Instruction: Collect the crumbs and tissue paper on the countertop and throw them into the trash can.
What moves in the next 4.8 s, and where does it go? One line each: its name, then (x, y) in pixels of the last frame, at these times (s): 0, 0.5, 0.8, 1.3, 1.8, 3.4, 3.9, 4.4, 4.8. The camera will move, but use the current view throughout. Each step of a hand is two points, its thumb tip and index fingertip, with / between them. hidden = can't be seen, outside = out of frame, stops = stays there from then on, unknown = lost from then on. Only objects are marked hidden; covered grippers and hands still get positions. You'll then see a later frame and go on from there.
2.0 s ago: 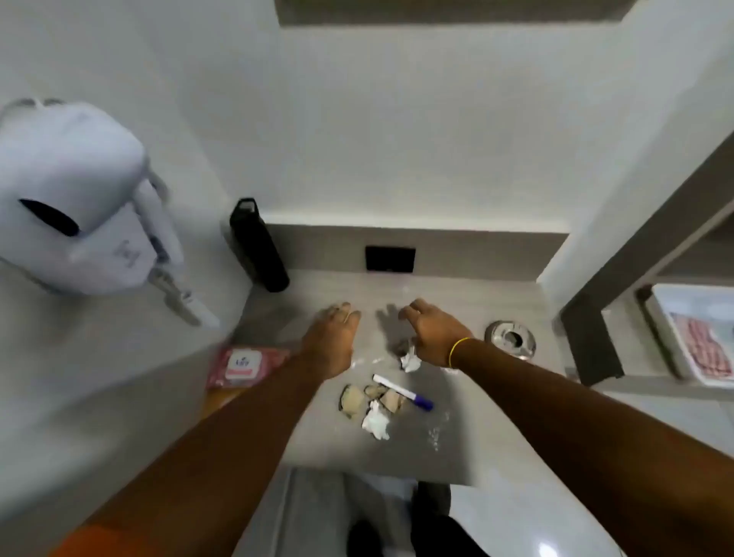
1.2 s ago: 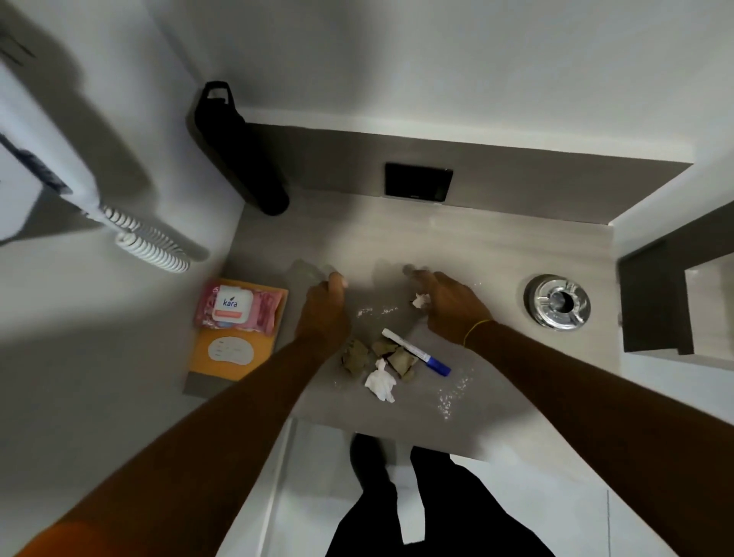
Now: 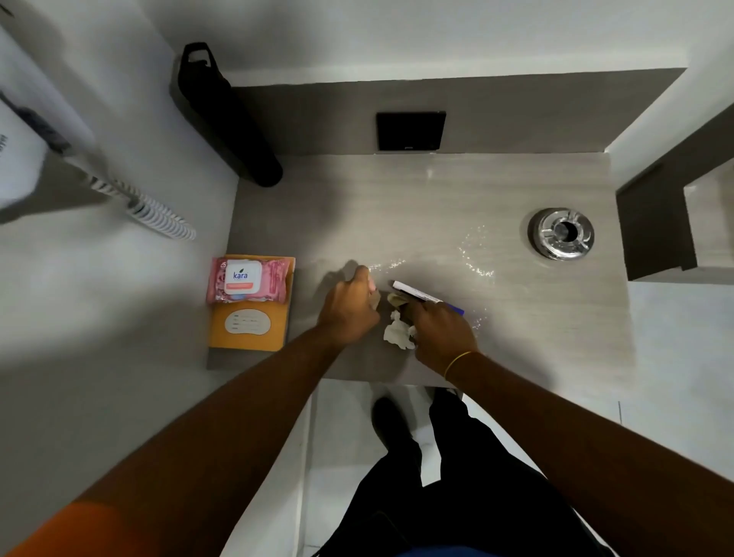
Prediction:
brown crumb scraps: (381, 299) (401, 304) (405, 304) (389, 302) (357, 326) hidden hidden (595, 316) hidden
crumpled white tissue paper: (398, 333) (398, 333) (398, 333) (398, 333) (391, 332) hidden hidden (611, 322) hidden
small white tissue wad: (420, 302) (417, 319) (416, 329) (417, 322) (396, 341) hidden hidden hidden hidden
left hand: (370, 301)/(370, 291) (401, 302)/(387, 296) (393, 302)/(389, 304) (377, 285)/(368, 299) (350, 296)/(349, 307) unknown
right hand: (422, 333)/(400, 298) (422, 335)/(411, 311) (417, 337)/(414, 301) (415, 326)/(420, 319) (399, 347)/(389, 315) unknown

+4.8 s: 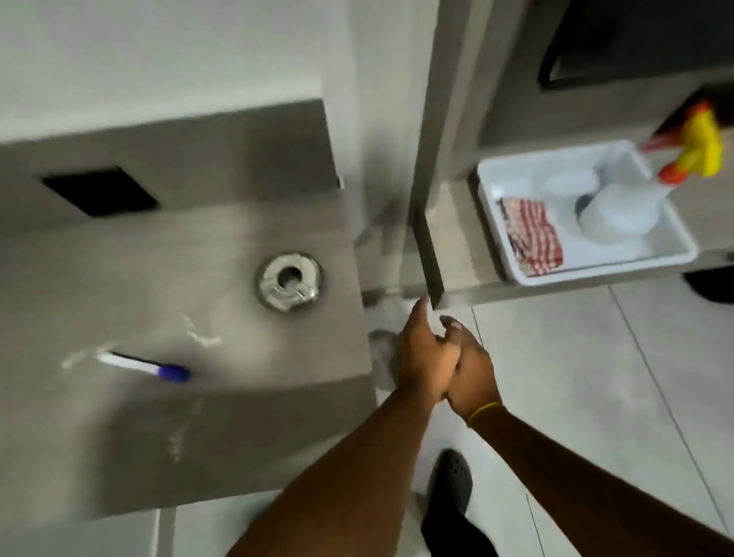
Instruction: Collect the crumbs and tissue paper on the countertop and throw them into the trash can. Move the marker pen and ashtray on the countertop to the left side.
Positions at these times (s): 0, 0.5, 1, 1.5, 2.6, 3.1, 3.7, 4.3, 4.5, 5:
white marker pen with blue cap: (143, 366) (143, 366) (145, 367) (131, 366) outside outside stops
round steel ashtray: (289, 281) (289, 281) (289, 281) (289, 281) (289, 281) (289, 281) (289, 276) (248, 266) (144, 259) outside
left hand: (455, 325)/(427, 295) (55, 318)/(41, 247) (87, 388)/(103, 340) (77, 402)/(77, 395) outside outside (235, 312)/(245, 248) (208, 291)/(224, 253) (108, 285)/(122, 245) outside
right hand: (434, 348)/(439, 324) (78, 307)/(85, 226) (133, 395)/(146, 352) (135, 374)/(131, 358) outside outside (262, 297)/(305, 256) (216, 286)/(249, 256) (98, 278)/(143, 244) outside

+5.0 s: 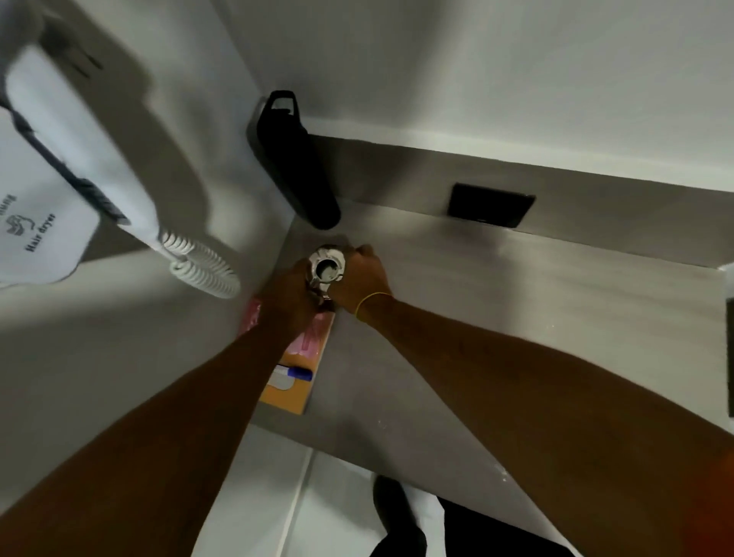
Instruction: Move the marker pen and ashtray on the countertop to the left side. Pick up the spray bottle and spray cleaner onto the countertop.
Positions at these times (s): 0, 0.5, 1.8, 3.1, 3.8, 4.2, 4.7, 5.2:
round steel ashtray: (327, 269) (306, 266) hidden hidden (307, 267) stops
left hand: (329, 302)/(320, 269) (309, 286)/(301, 274) unknown
right hand: (327, 282)/(332, 260) (300, 277)/(318, 256) unknown

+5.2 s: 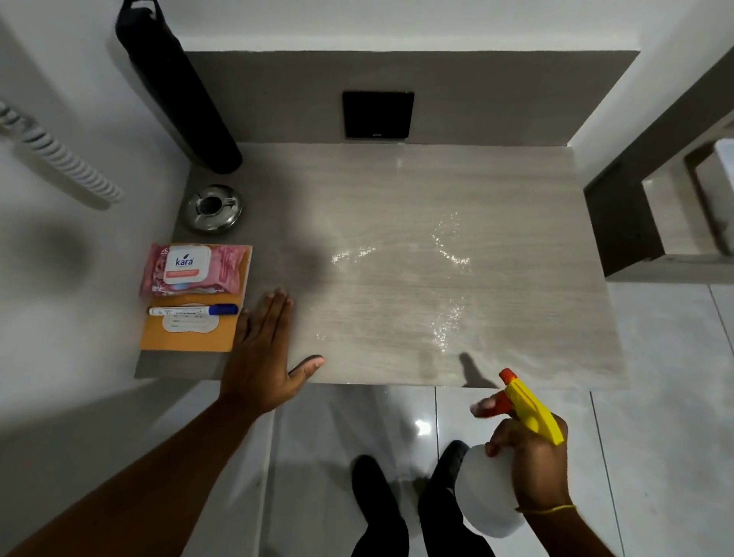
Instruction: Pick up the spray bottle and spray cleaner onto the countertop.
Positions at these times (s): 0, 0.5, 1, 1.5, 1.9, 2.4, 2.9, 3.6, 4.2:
spray bottle with yellow nozzle: (505, 457) (497, 456) (444, 455) (466, 433) (452, 421) (482, 394) outside outside outside
left hand: (319, 356)/(287, 299) (318, 355)/(288, 299) (318, 354)/(288, 300) (317, 354)/(287, 299) (317, 353)/(286, 301) (349, 317)/(313, 281) (545, 239)/(567, 138) outside outside
right hand: (501, 442)/(490, 376) (499, 431)/(497, 369) (448, 400)/(444, 365) (480, 389)/(489, 339) (474, 366)/(478, 329) (468, 330)/(455, 294) (660, 219)/(719, 109) outside outside

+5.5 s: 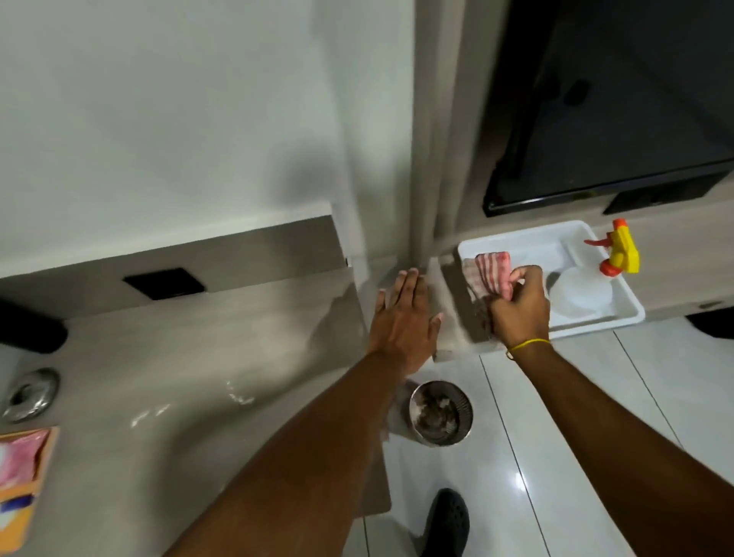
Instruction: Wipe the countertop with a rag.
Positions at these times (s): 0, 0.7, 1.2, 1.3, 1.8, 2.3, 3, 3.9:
red and white checked rag: (489, 279) (221, 443) (112, 327) (105, 312) (120, 330) (112, 430) (141, 460) (212, 366)
left hand: (439, 312)/(419, 274) (107, 465)/(97, 423) (87, 488)/(77, 453) (96, 485)/(87, 447) (93, 480)/(85, 444) (80, 482)/(78, 446) stops
right hand: (495, 298)/(507, 284) (213, 450)/(217, 429) (118, 345)/(116, 324) (122, 333)/(115, 308) (120, 344)/(115, 320) (103, 453)/(100, 425) (138, 481)/(120, 459) (208, 378)/(205, 355)

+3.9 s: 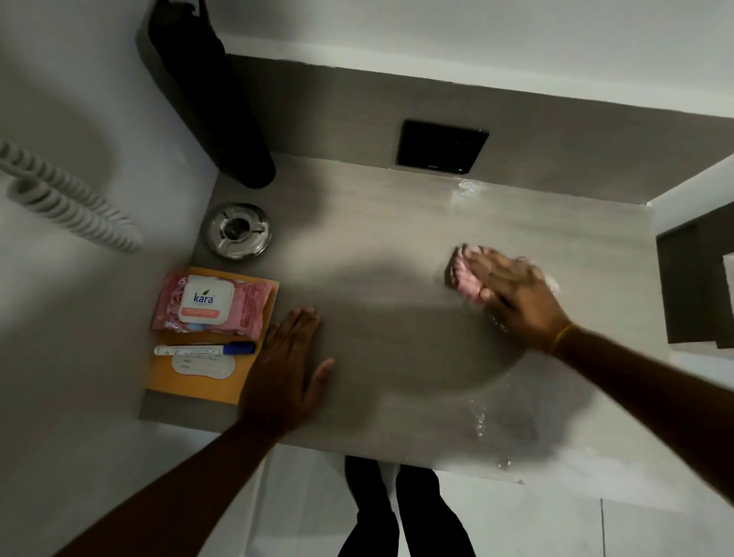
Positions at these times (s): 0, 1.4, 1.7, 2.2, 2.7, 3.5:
red and white checked rag: (479, 276) (469, 217) (462, 357) (366, 454) (608, 436) (411, 405)
right hand: (483, 289)/(468, 259) (469, 232)/(467, 195) (452, 382)/(445, 339) (349, 476)/(338, 438) (597, 457)/(621, 429) (387, 427)/(411, 381)

